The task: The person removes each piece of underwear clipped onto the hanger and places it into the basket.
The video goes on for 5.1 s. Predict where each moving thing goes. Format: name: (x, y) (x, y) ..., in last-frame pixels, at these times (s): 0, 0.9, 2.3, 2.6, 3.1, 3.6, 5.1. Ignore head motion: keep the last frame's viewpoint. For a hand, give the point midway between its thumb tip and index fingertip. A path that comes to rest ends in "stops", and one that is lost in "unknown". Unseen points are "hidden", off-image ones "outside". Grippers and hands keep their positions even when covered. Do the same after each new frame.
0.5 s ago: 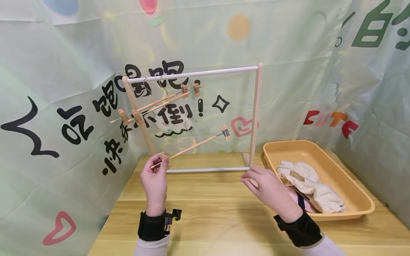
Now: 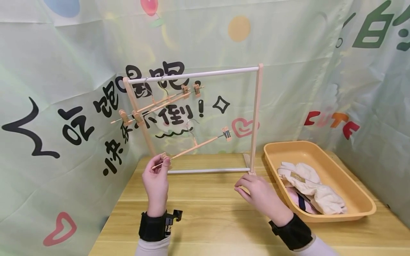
wooden clip hanger: (195, 146) (194, 146) (196, 145) (193, 138) (190, 121) (190, 103) (187, 97)
left hand: (170, 157) (168, 157) (171, 156) (166, 148) (163, 132) (161, 113) (166, 99)
right hand: (239, 190) (233, 201) stops

